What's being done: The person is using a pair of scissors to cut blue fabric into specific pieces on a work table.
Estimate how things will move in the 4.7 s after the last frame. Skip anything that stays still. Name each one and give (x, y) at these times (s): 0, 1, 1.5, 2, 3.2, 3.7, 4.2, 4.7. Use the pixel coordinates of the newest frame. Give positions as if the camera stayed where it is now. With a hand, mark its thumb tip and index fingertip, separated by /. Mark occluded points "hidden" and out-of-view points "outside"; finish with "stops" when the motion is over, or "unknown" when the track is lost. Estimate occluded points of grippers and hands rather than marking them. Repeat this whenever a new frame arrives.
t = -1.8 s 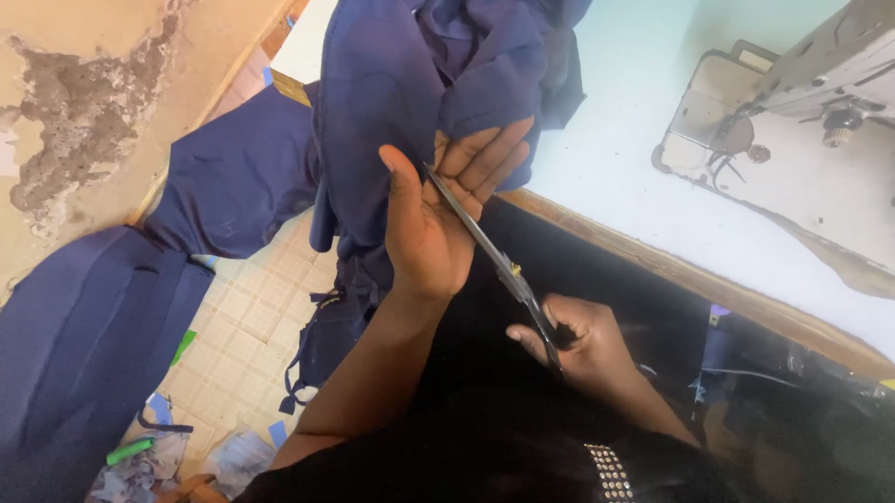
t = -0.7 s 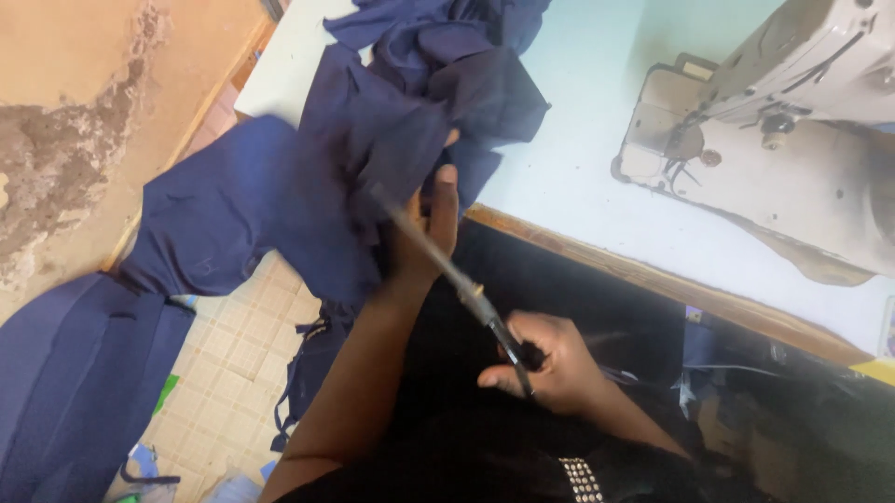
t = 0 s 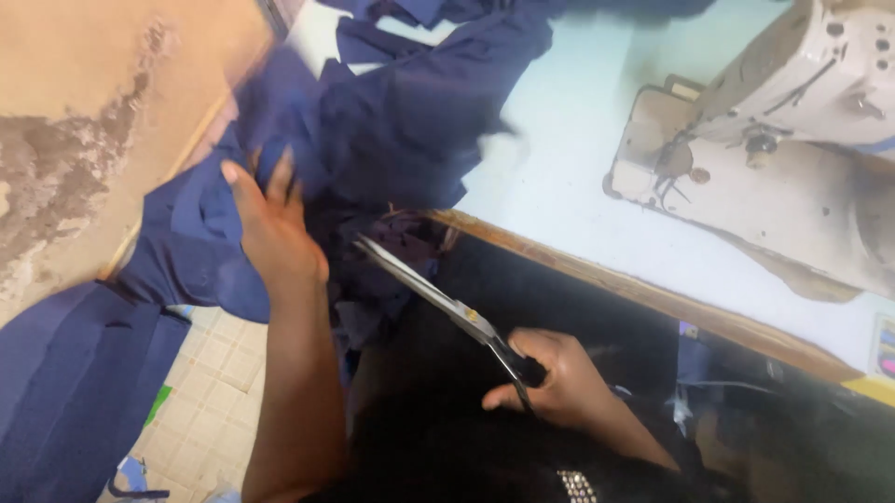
large black-handled scissors: (468, 317) (478, 302) (486, 299) (463, 302) (481, 306) (488, 296) (492, 298) (465, 309)
bunch of navy blue fabric pieces: (371, 126) (419, 156) (423, 148) (431, 156) (400, 142) (392, 138) (404, 141) (400, 154)
left hand: (219, 170)/(244, 147) (357, 205)/(443, 172) (364, 210)/(447, 171) (446, 236)/(439, 209) (353, 194)/(434, 175) (369, 200)/(437, 172) (379, 207)/(441, 163) (446, 213)/(418, 176)
right hand: (482, 399)/(530, 366) (485, 374)/(523, 375) (485, 373)/(515, 375) (478, 391)/(497, 374) (497, 393)/(516, 384) (494, 386)/(514, 380) (498, 374)/(515, 377) (476, 383)/(513, 362)

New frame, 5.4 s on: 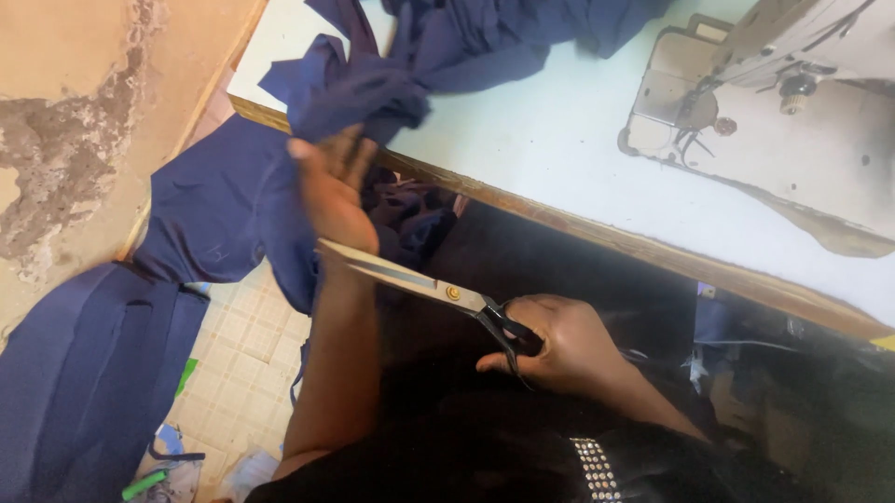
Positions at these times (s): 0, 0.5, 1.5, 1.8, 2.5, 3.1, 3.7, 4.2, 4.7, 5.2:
large black-handled scissors: (454, 293) (475, 286) (485, 274) (486, 276) (463, 290) (460, 299) (482, 283) (479, 281) (506, 291) (501, 285)
bunch of navy blue fabric pieces: (371, 91) (390, 112) (398, 124) (397, 123) (408, 130) (382, 82) (396, 115) (390, 117) (372, 116) (385, 112)
left hand: (298, 144)/(341, 128) (301, 181)/(418, 142) (337, 195)/(454, 147) (340, 197)/(447, 129) (449, 183)/(420, 156) (286, 148)/(329, 108) (333, 172)/(449, 137) (340, 179)/(456, 136) (298, 137)/(281, 129) (270, 149)/(302, 172)
right hand: (479, 367)/(516, 337) (499, 371)/(519, 357) (511, 363)/(524, 355) (497, 353)/(527, 353) (485, 373)/(518, 351) (486, 381)/(534, 348) (507, 369)/(533, 362) (493, 353)/(534, 353) (507, 358)/(544, 364) (507, 358)/(532, 359)

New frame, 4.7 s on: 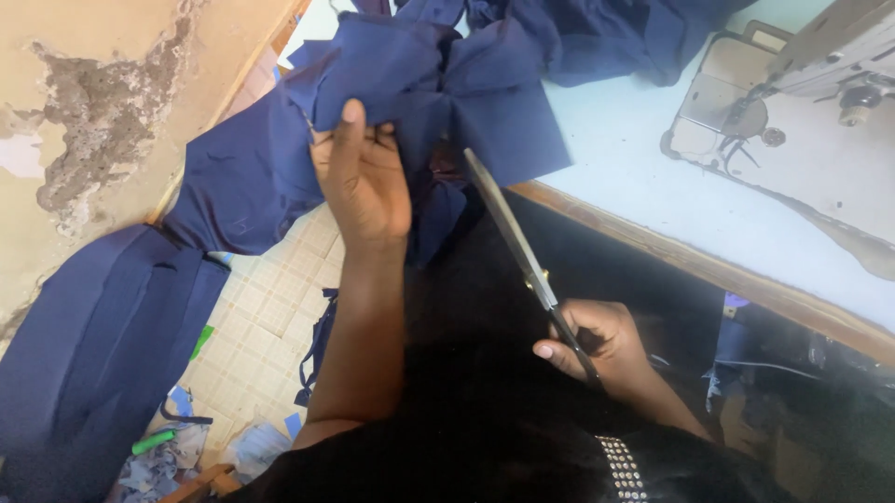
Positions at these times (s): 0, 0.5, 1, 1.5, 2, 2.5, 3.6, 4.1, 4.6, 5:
large black-handled scissors: (537, 278) (532, 272) (520, 275) (509, 271) (512, 266) (504, 272) (497, 279) (513, 266) (513, 266) (519, 258)
bunch of navy blue fabric pieces: (427, 91) (437, 89) (395, 100) (418, 106) (421, 105) (430, 124) (412, 62) (464, 95) (464, 94) (473, 94)
left hand: (354, 105)/(338, 96) (323, 117)/(351, 142) (277, 139)/(307, 115) (383, 146)/(455, 134) (397, 159)/(481, 124) (452, 196)/(460, 169) (322, 117)/(351, 95) (405, 151)/(465, 124) (399, 156)/(459, 115) (420, 164)/(474, 122)
right hand: (533, 344)/(569, 354) (532, 344)/(557, 348) (527, 352)/(551, 351) (523, 360)/(539, 348) (515, 340)/(541, 343) (523, 375)/(535, 348) (517, 365)/(547, 338) (527, 353)/(548, 347) (523, 344)/(547, 342) (520, 335)/(539, 342)

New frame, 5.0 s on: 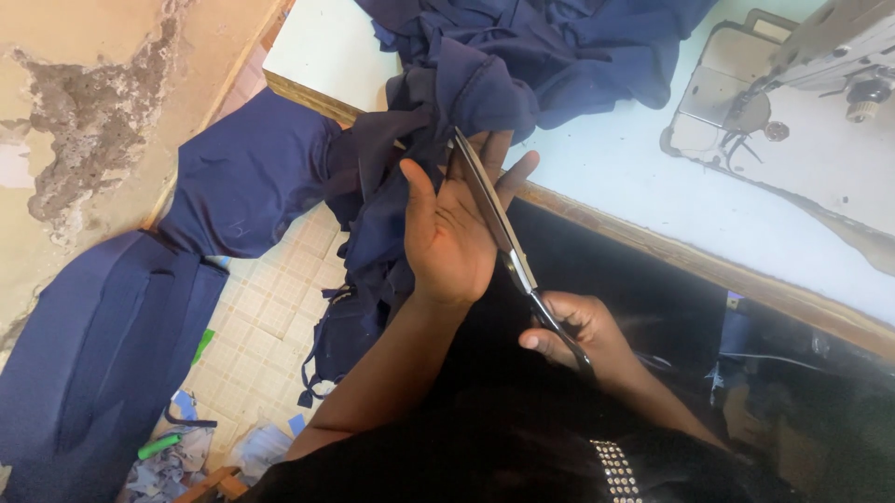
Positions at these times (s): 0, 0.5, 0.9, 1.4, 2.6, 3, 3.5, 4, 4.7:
large black-handled scissors: (515, 260) (526, 254) (483, 276) (501, 284) (513, 267) (512, 264) (524, 254) (520, 252) (497, 284)
bunch of navy blue fabric pieces: (461, 95) (464, 108) (458, 109) (390, 63) (440, 97) (452, 80) (449, 85) (461, 91) (413, 74)
left hand: (409, 169)/(463, 124) (439, 183)/(477, 142) (458, 137)/(505, 137) (320, 139)/(389, 103) (431, 172)/(503, 130) (434, 178)/(497, 106) (447, 186)/(493, 108) (496, 165)/(525, 158) (310, 116)/(358, 106)
right hand: (518, 340)/(537, 345) (528, 345)/(534, 337) (501, 362)/(541, 338) (526, 375)/(546, 353) (520, 355)/(551, 342) (523, 346)/(550, 341) (516, 328)/(555, 334) (522, 350)/(539, 331) (513, 367)/(545, 339)

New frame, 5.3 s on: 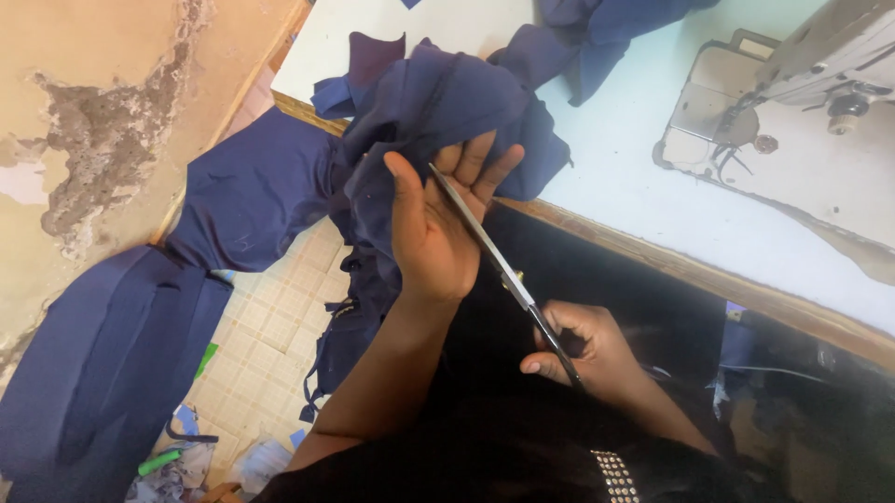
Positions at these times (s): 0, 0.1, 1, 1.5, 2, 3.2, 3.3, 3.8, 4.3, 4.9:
large black-handled scissors: (512, 279) (510, 279) (518, 271) (496, 282) (486, 280) (508, 280) (509, 281) (518, 271) (528, 270) (496, 274)
bunch of navy blue fabric pieces: (447, 112) (447, 114) (443, 119) (450, 142) (434, 107) (469, 133) (471, 128) (461, 118) (460, 134) (445, 143)
left hand: (389, 167)/(473, 130) (399, 167)/(477, 128) (404, 179)/(470, 122) (508, 176)/(523, 148) (366, 153)/(394, 140) (393, 173)/(455, 122) (392, 175)/(454, 121) (409, 196)/(501, 138) (431, 185)/(456, 120) (468, 180)/(476, 192)
right hand: (519, 365)/(544, 353) (516, 357)/(545, 348) (524, 345)/(553, 345) (512, 363)/(544, 343) (503, 363)/(539, 337) (512, 354)/(545, 351) (516, 343)/(550, 351) (521, 354)/(548, 356) (556, 359)/(537, 354) (511, 363)/(538, 342)

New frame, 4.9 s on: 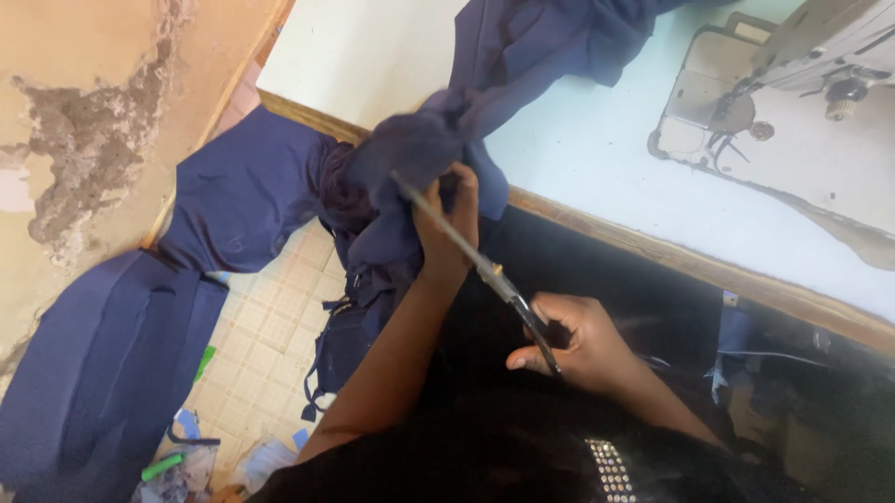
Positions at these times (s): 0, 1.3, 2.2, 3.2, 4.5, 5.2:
large black-handled scissors: (489, 271) (485, 289) (493, 285) (499, 284) (514, 251) (447, 15)
bunch of navy blue fabric pieces: (434, 140) (414, 95) (429, 110) (413, 118) (291, 108) (305, 151)
left hand: (458, 176)/(467, 189) (320, 176)/(414, 158) (354, 188)/(449, 121) (373, 204)/(457, 154) (113, 206)/(133, 141) (108, 201)/(171, 251)
right hand: (508, 360)/(534, 338) (515, 379)/(531, 360) (506, 358)/(556, 353) (533, 376)/(523, 352) (524, 334)/(550, 326) (511, 70)/(518, 60)

